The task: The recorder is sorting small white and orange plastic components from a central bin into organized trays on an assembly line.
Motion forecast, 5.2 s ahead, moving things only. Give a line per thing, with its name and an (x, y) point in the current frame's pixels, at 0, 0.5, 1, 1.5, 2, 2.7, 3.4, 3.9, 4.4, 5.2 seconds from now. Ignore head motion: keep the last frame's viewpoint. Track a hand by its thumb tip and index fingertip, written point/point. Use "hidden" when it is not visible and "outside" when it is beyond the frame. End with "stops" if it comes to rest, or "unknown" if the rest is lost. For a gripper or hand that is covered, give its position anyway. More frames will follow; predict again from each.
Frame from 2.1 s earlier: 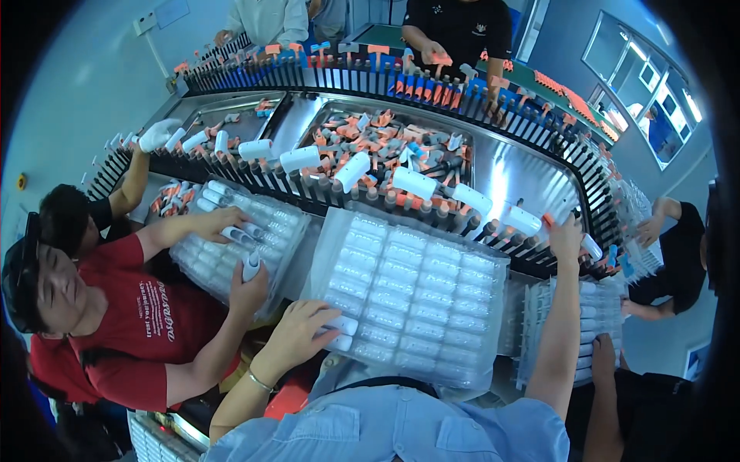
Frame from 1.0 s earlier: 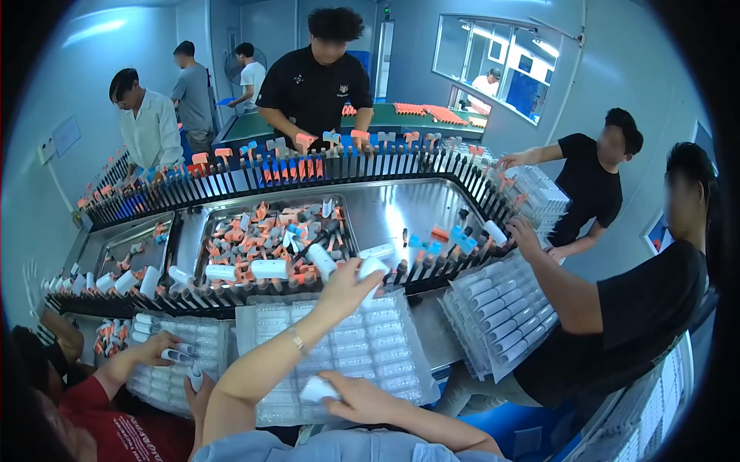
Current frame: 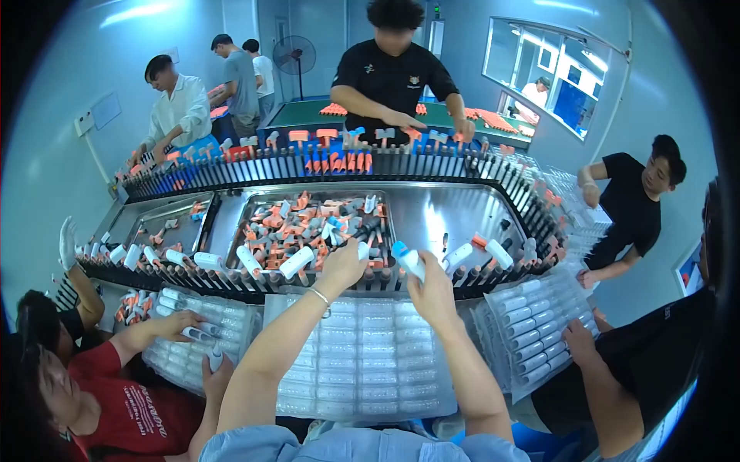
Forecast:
clear plastic tray: (356, 356) (356, 356) (357, 355) (363, 358) (381, 354) outside hidden hidden hidden hidden
thin translucent liner sheet: (356, 358) (356, 358) (357, 357) (365, 360) (386, 363) (588, 441) hidden hidden hidden hidden
white plastic shell: (362, 251) (305, 248) (288, 260) (288, 260) hidden hidden hidden hidden hidden hidden
white plastic shell: (410, 263) (340, 249) (344, 261) (344, 261) (344, 261) hidden hidden hidden hidden hidden
white plastic shell: hidden hidden hidden hidden hidden hidden hidden (349, 313) (352, 303) (346, 249)
left hand: (367, 256)/(351, 245) (304, 257)/(286, 238) (276, 362)/(277, 363) (269, 361)/(270, 363) (259, 375)/(258, 367) (339, 331)/(335, 318) (336, 326)/(337, 310) (342, 320)/(342, 305) (348, 312)/(348, 299) (348, 259)/(336, 244)
right hand: (414, 276)/(423, 255) (345, 267)/(343, 234) (445, 361)/(451, 364) (455, 360)/(456, 368) (460, 396)/(464, 371) unknown

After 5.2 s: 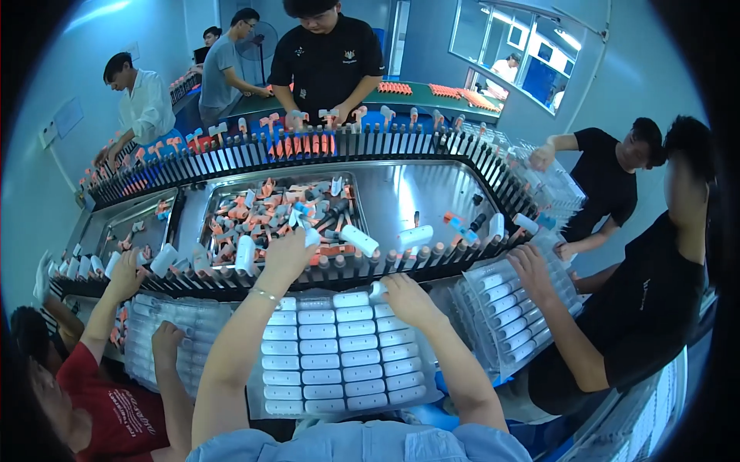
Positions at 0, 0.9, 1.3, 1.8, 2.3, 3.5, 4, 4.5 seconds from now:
white plastic shell: (310, 237) (201, 260) (201, 260) (201, 260) hidden hidden hidden hidden
white plastic shell: (378, 291) (352, 234) (312, 247) (312, 247) (312, 247) hidden hidden hidden
white plastic shell: (350, 299) (357, 300) (356, 286) (412, 242) (359, 223) (222, 249) (222, 249) hidden
white plastic shell: hidden hidden (391, 304) (390, 304) (392, 304) (374, 230) (317, 244) (317, 244)
white plastic shell: hidden hidden hidden hidden hidden (328, 310) (354, 287) (321, 237)
left hand: (312, 249)/(299, 233) (360, 305)/(356, 296) (357, 293)/(351, 281) (409, 252)/(419, 236) (376, 240)/(363, 230) (345, 318)/(344, 307) (347, 299)/(341, 283) (329, 240)/(313, 240)
right hand: (383, 296)/(384, 283) (349, 236)/(361, 230) (386, 298)/(386, 290) (384, 314)/(385, 302) (386, 313)/(389, 300) (376, 245)/(377, 219) (391, 326)/(391, 318) (391, 328)/(393, 316)

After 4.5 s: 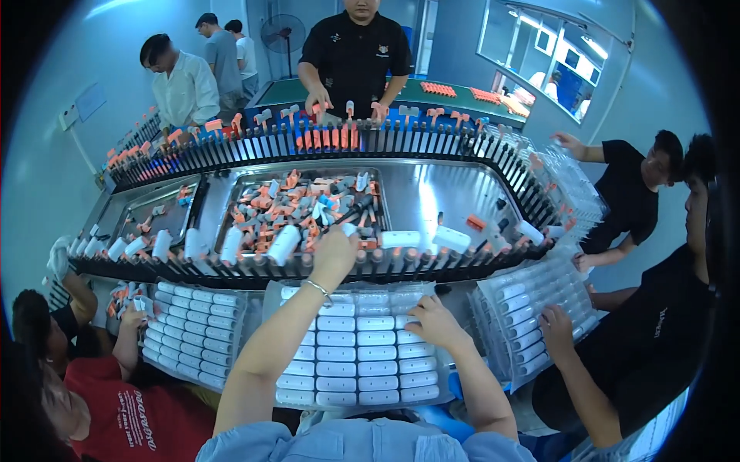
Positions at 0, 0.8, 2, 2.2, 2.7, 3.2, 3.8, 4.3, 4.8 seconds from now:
white plastic shell: (347, 231) (247, 244) (247, 244) hidden hidden hidden hidden hidden hidden
white plastic shell: (410, 322) (417, 231) (326, 239) (326, 239) (326, 239) hidden hidden hidden hidden
white plastic shell: hidden (308, 293) (352, 299) (347, 298) (408, 273) (412, 232) (328, 236) (267, 240) (267, 240)
white plastic shell: hidden hidden (432, 227) (408, 229) (352, 236) (352, 236) (352, 236) (352, 236) hidden
white plastic shell: hidden hidden (415, 333) (415, 333) (411, 336) (415, 335) (496, 243) (433, 232) (196, 242)
white plastic shell: hidden hidden hidden hidden hidden hidden hidden (339, 307) (364, 293)
left hand: (356, 234)/(339, 234) (306, 296)/(306, 285) (360, 307)/(350, 293) (357, 306)/(346, 291) (416, 285)/(417, 259) (414, 242)/(409, 230) (343, 254)/(325, 230) (340, 312)/(340, 304) (365, 296)/(357, 284)
right hand: (410, 328)/(413, 316) (412, 242)/(425, 231) (432, 235)/(434, 221) (413, 259)/(415, 230) (410, 340)/(409, 330) (408, 340)/(407, 327) (490, 235)/(498, 238) (431, 236)/(451, 216) (371, 341)/(374, 333)

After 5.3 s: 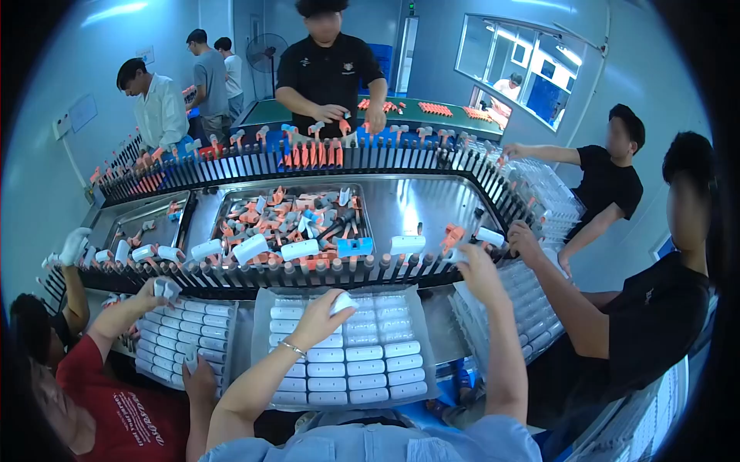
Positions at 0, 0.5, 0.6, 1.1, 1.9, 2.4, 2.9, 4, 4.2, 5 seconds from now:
white plastic shell: (342, 304) (270, 300) (250, 298) (261, 301) (417, 231) (354, 233) (276, 243) (276, 243) (276, 243) hidden
white plastic shell: (458, 253) (386, 229) (361, 219) (370, 234) (370, 234) (370, 234) (370, 234) (370, 234) hidden hidden
white plastic shell: hidden hidden hidden (286, 319) (374, 310) (446, 231) (378, 243) (380, 232) stops
white plastic shell: hidden hidden hidden hidden hidden hidden (290, 307) (334, 318) stops
white plastic shell: hidden hidden hidden hidden hidden hidden hidden (425, 307) (429, 300) (453, 227)
left hand: (353, 311)/(345, 295) (289, 307)/(279, 295) (271, 301)/(265, 295) (268, 306)/(263, 300) (413, 245)/(405, 234) (357, 247)/(344, 242) (300, 309)/(296, 298) (336, 316)/(334, 311) stops
right hand: (457, 266)/(458, 249) (394, 238)/(396, 225) (373, 243)/(376, 226) (289, 319)/(294, 310) (362, 328)/(367, 318) (453, 251)/(451, 233) (386, 274)/(395, 244) (421, 298)/(417, 294) (428, 293)/(425, 292) (450, 231)/(458, 227)

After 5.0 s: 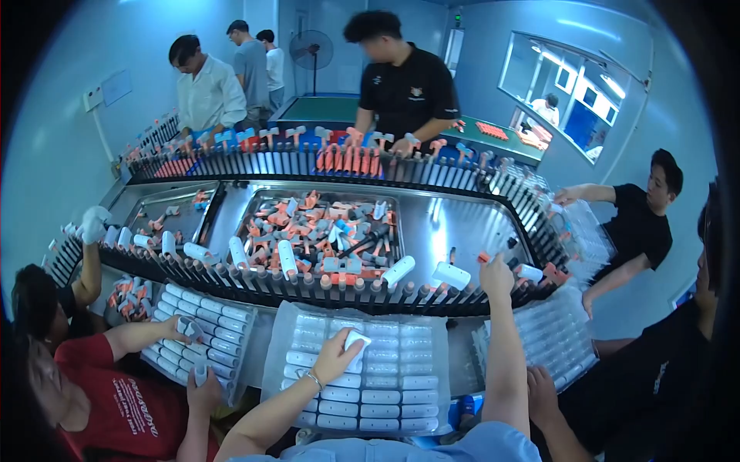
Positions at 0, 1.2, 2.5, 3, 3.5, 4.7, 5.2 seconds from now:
white plastic shell: (355, 342) (444, 296) (324, 263) (324, 263) (324, 263) hidden hidden
white plastic shell: (495, 261) (267, 255) (267, 255) (267, 255) hidden hidden hidden
white plastic shell: (420, 382) (419, 377) (434, 266) (427, 268) (427, 268) (427, 268) hidden
white plastic shell: hidden hidden hidden (348, 347) (359, 338) (402, 321) (485, 278)
white plastic shell: hidden hidden (385, 392) (381, 394) (476, 279) (397, 269) (397, 269)
left hand: (361, 342)/(357, 331) (443, 305)/(433, 286) (345, 321)/(341, 308) (357, 355)/(352, 342) (357, 329)/(354, 327) (409, 331)/(409, 311) (476, 283)/(489, 270)
right hand: (489, 263)/(497, 259) (420, 385)/(420, 373) (425, 313)/(437, 278) (382, 399)/(384, 389) (485, 290)/(485, 271) (426, 395)/(426, 386) (418, 392)/(420, 381)

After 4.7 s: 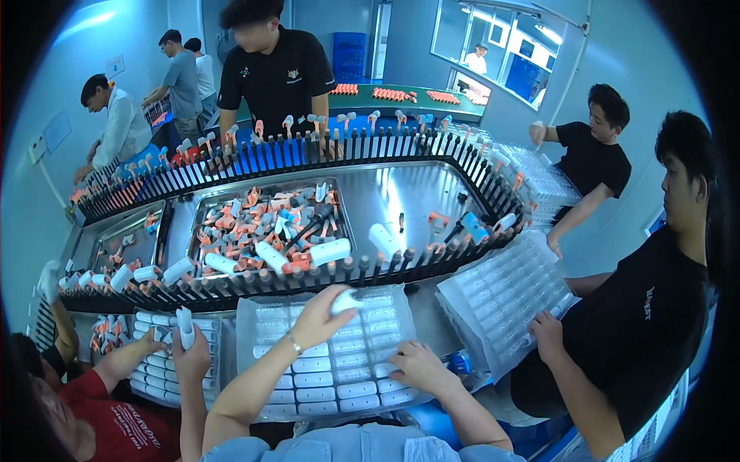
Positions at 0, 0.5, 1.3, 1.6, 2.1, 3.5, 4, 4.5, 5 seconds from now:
white plastic shell: (345, 303) (431, 243) (351, 236) (306, 243) (237, 264) hidden hidden hidden hidden
white plastic shell: (387, 370) (384, 367) (454, 245) (399, 233) (346, 245) (346, 245) hidden hidden hidden
white plastic shell: hidden hidden hidden hidden (271, 339) (309, 333) stops
white plastic shell: hidden hidden (393, 383) (393, 383) (393, 383) (429, 286) (330, 242) (278, 262) (278, 262)
white plastic shell: hidden hidden (395, 396) (395, 396) (395, 396) (395, 396) (395, 396) (385, 395) (414, 337)
left hand: (355, 312)/(351, 291) (423, 249)/(435, 234) (362, 241)/(345, 235) (316, 244)/(300, 237) (283, 328)/(277, 320) (315, 332)/(309, 321) stops
right hand: (394, 375)/(393, 365) (387, 372)/(388, 361) (457, 262)/(456, 243) (405, 237)/(404, 225) (376, 342)/(375, 331) (425, 292)/(431, 278) (333, 258)/(338, 231) (385, 388)/(387, 383) (417, 348)/(424, 333)

